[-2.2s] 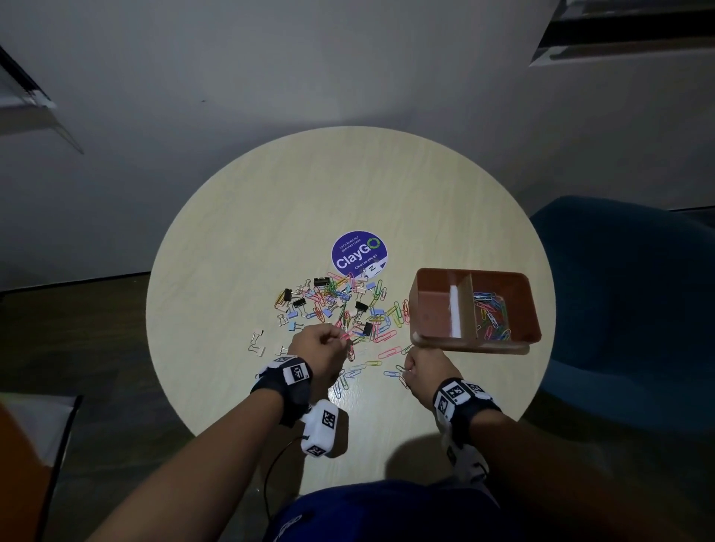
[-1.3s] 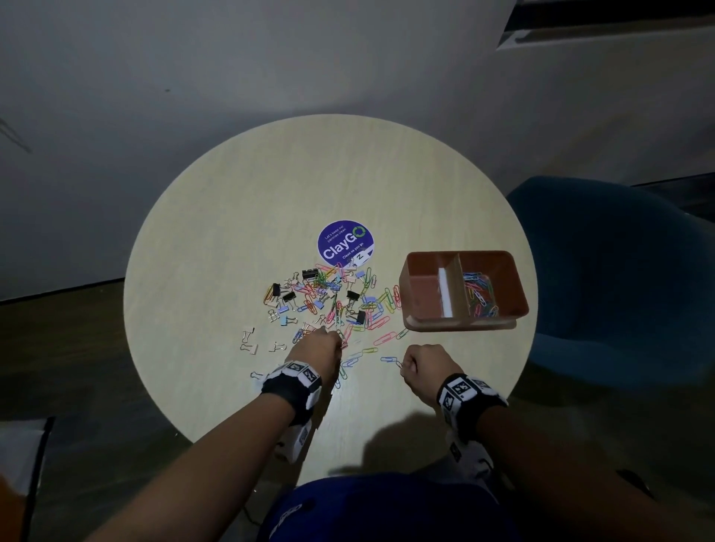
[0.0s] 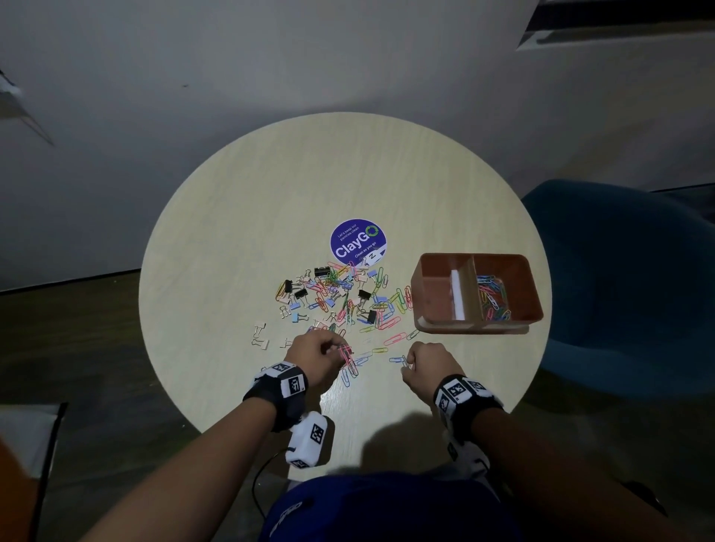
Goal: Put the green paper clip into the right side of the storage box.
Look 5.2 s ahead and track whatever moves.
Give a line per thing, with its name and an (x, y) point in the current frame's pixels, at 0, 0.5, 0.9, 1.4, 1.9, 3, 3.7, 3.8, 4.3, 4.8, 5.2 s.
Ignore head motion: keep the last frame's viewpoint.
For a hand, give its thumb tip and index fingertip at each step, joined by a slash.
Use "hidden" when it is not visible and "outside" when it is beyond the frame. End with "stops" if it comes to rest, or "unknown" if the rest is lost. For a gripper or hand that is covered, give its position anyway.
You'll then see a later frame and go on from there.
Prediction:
bunch of pink paper clips: (345, 351) (357, 340) (408, 320) (507, 280) hidden hidden hidden hidden hidden hidden hidden
small bunch of paper clips: (404, 361) (406, 360) (429, 334) (533, 279) hidden hidden hidden hidden hidden hidden hidden
blue paper clip: hidden hidden hidden hidden hidden (386, 367) (365, 359) (366, 362) (365, 367) (364, 373) (368, 376)
left hand: (344, 352)/(348, 350) (344, 339)/(353, 338) (400, 314)/(407, 314) (507, 280)/(511, 276) (441, 302)/(446, 305) (337, 367)/(340, 366) (340, 368)/(338, 365) (341, 368)/(337, 362) (341, 367)/(348, 358) (345, 371)/(345, 371) (346, 373)/(342, 374)
right hand: (408, 365)/(412, 362) (417, 362)/(417, 367) (436, 339)/(431, 340) (539, 280)/(536, 279) (486, 319)/(485, 325) (401, 363)/(396, 362) (368, 356)/(365, 349) (369, 356)/(367, 353) (370, 359)/(368, 363) (367, 366)/(369, 365) (375, 372)/(376, 371)

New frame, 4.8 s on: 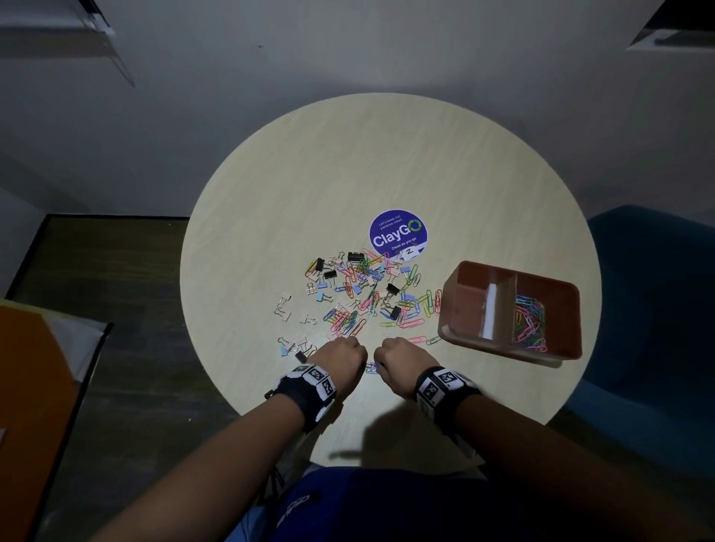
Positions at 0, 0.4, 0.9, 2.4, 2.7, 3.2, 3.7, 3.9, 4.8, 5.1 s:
blue paper clip: (375, 367) (379, 370) (436, 327) hidden hidden hidden hidden hidden hidden hidden
left hand: (357, 360)/(357, 360) (357, 362)/(354, 362) (414, 322)/(415, 322) (356, 321)/(358, 323) (349, 330)/(354, 320) (341, 337)/(351, 331) (347, 334)/(346, 331) (354, 343)/(356, 332) (352, 333)/(362, 332) (362, 346)/(361, 339)
right hand: (379, 361)/(383, 360) (386, 368)/(387, 368) (441, 334)/(442, 335) (428, 344)/(418, 348) (402, 353)/(401, 326) (392, 356)/(385, 340) (401, 352)/(394, 346) (397, 358)/(397, 348) (394, 336)/(386, 335) (385, 338)/(383, 334)

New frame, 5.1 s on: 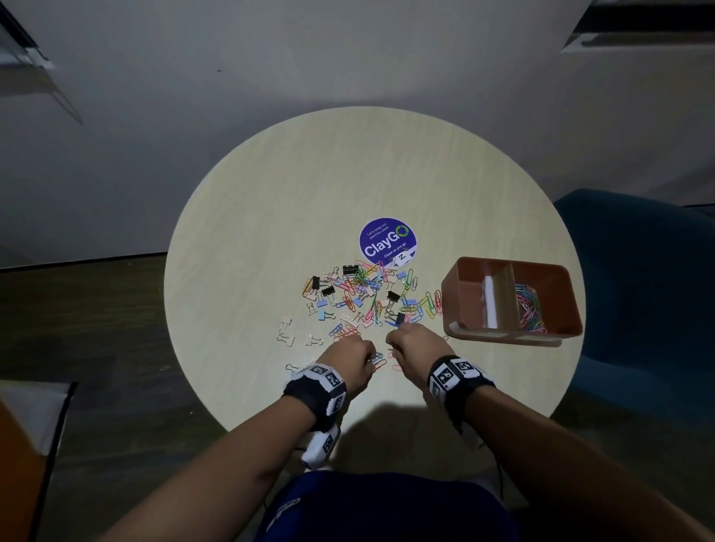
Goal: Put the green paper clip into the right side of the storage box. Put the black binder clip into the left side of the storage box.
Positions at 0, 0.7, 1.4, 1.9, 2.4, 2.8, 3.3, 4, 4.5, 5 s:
bunch of blue and green paper clips: (377, 360) (381, 357) (375, 354) (378, 331) (499, 284) (549, 284) hidden hidden hidden hidden
pink paper clip: (398, 368) (398, 368) (398, 368) (398, 368) (398, 368) (398, 368) (398, 368) (398, 368) (400, 363) (400, 349)
left hand: (374, 359)/(371, 352) (364, 367)/(363, 357) (355, 366)/(356, 362) (376, 338)/(370, 346) (497, 286)/(486, 287) (542, 288)/(534, 281) (519, 283)/(520, 284) (345, 337)/(350, 339) (342, 340)/(346, 338) (344, 336)/(348, 330)
right hand: (395, 347)/(392, 343) (406, 343)/(411, 349) (401, 352)/(403, 343) (416, 335)/(417, 343) (521, 286)/(519, 284) (566, 289)/(565, 286) (566, 286)/(557, 284) (432, 353)/(423, 354) (412, 360)/(409, 360) (409, 347)/(403, 344)

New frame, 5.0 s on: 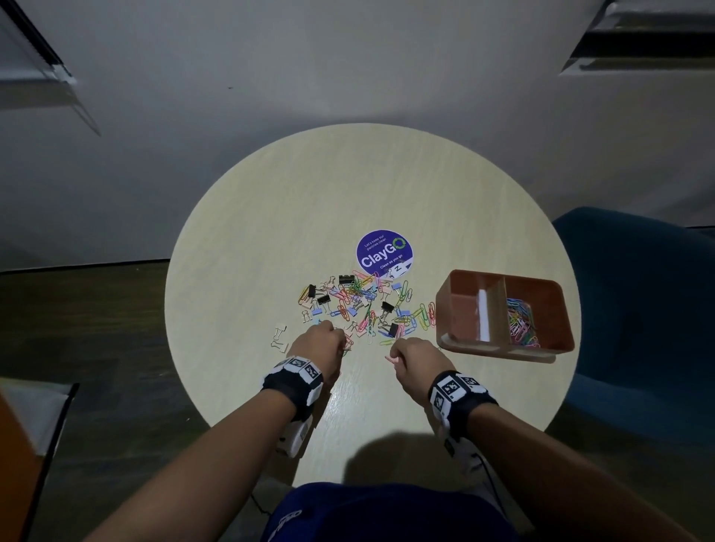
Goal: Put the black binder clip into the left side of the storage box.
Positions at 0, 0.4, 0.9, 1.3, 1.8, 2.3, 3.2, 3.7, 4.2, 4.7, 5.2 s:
brown storage box: (504, 314) (504, 314) (504, 314) (504, 314) (504, 314) (504, 314) (504, 314) (504, 314) (504, 314) (521, 306) (521, 307)
pink paper clip: (392, 360) (383, 344) (369, 352) (383, 341) (404, 326) (428, 308) hidden hidden hidden hidden hidden
bunch of pink and red paper clips: hidden (332, 362) (335, 370) (332, 368) (333, 349) (411, 306) hidden hidden hidden hidden hidden
bunch of mixed-colour paper clips: hidden hidden hidden hidden hidden hidden hidden hidden (428, 313) (425, 314) (418, 328)
left hand: (337, 344)/(341, 339) (326, 355)/(330, 352) (328, 367)/(331, 360) (322, 362)/(320, 357) (327, 347)/(324, 346) (403, 310)/(408, 307) (482, 299)/(485, 299) (368, 326)/(366, 330) (359, 335)/(360, 331) (356, 319)/(361, 317) (375, 318)/(370, 314)
right hand: (401, 357)/(395, 355) (391, 341)/(387, 344) (380, 350)/(376, 348) (363, 348)/(352, 347) (357, 344)/(361, 350) (427, 311)/(424, 306) (537, 303)/(530, 305) (426, 335)/(420, 339) (407, 352)/(399, 331) (419, 326)/(430, 307) (432, 328)/(423, 328)

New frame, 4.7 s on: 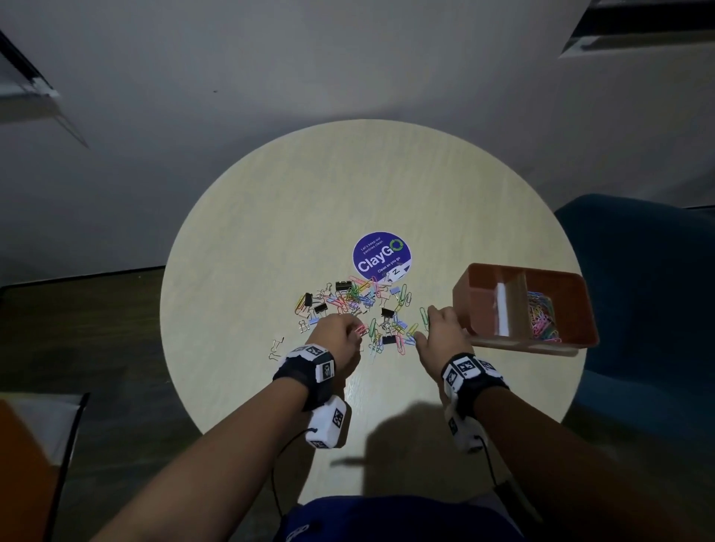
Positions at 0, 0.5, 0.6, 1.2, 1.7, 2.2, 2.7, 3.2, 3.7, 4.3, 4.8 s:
bunch of pink paper clips: (361, 331) (373, 324) (376, 327) (364, 322) (354, 335) (357, 333) (352, 330) (358, 331) (434, 294) hidden hidden
bunch of mixed-colour paper clips: (425, 320) (418, 334) (417, 333) (414, 331) (414, 343) (413, 350) (408, 348) (412, 345) (470, 302) hidden hidden
left hand: (354, 328)/(358, 325) (373, 325)/(368, 321) (375, 326)/(368, 326) (365, 323)/(358, 325) (356, 335)/(354, 338) (357, 334)/(357, 334) (355, 332)/(358, 322) (359, 331)/(362, 323) (432, 296)/(442, 292) (548, 306)/(558, 293) (453, 332)/(460, 336)
right hand: (419, 332)/(430, 312) (432, 333)/(424, 333) (433, 336)/(424, 336) (426, 335)/(420, 338) (422, 346)/(419, 349) (427, 347)/(426, 351) (421, 354)/(421, 352) (423, 347)/(411, 346) (482, 300)/(474, 301) (604, 309)/(588, 302) (520, 331)/(505, 333)

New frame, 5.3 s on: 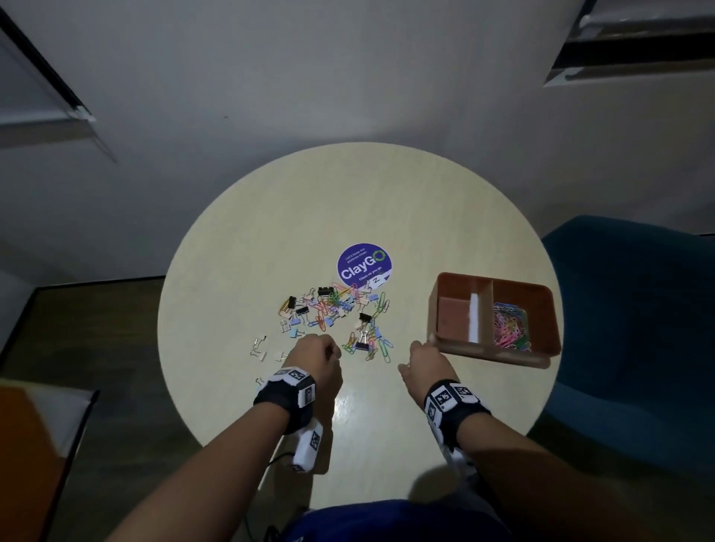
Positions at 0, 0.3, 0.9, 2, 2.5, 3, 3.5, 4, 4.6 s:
green paper clip: (384, 350) (384, 350) (384, 350) (388, 337) (389, 348) (395, 344) (394, 357) (372, 378) (372, 381)
left hand: (333, 353)/(337, 358) (318, 337)/(320, 339) (324, 329)/(316, 321) (346, 345)/(347, 346) (367, 355)/(369, 352) (350, 348)/(356, 350) (353, 353)/(359, 359) (356, 384)/(359, 386) (350, 383)/(352, 387)
right hand: (403, 363)/(412, 355) (415, 367)/(408, 356) (397, 357)/(387, 354) (393, 341)/(395, 337) (399, 351)/(400, 348) (402, 350)/(402, 358) (408, 359)/(402, 368) (380, 372)/(376, 375) (383, 372)/(381, 373)

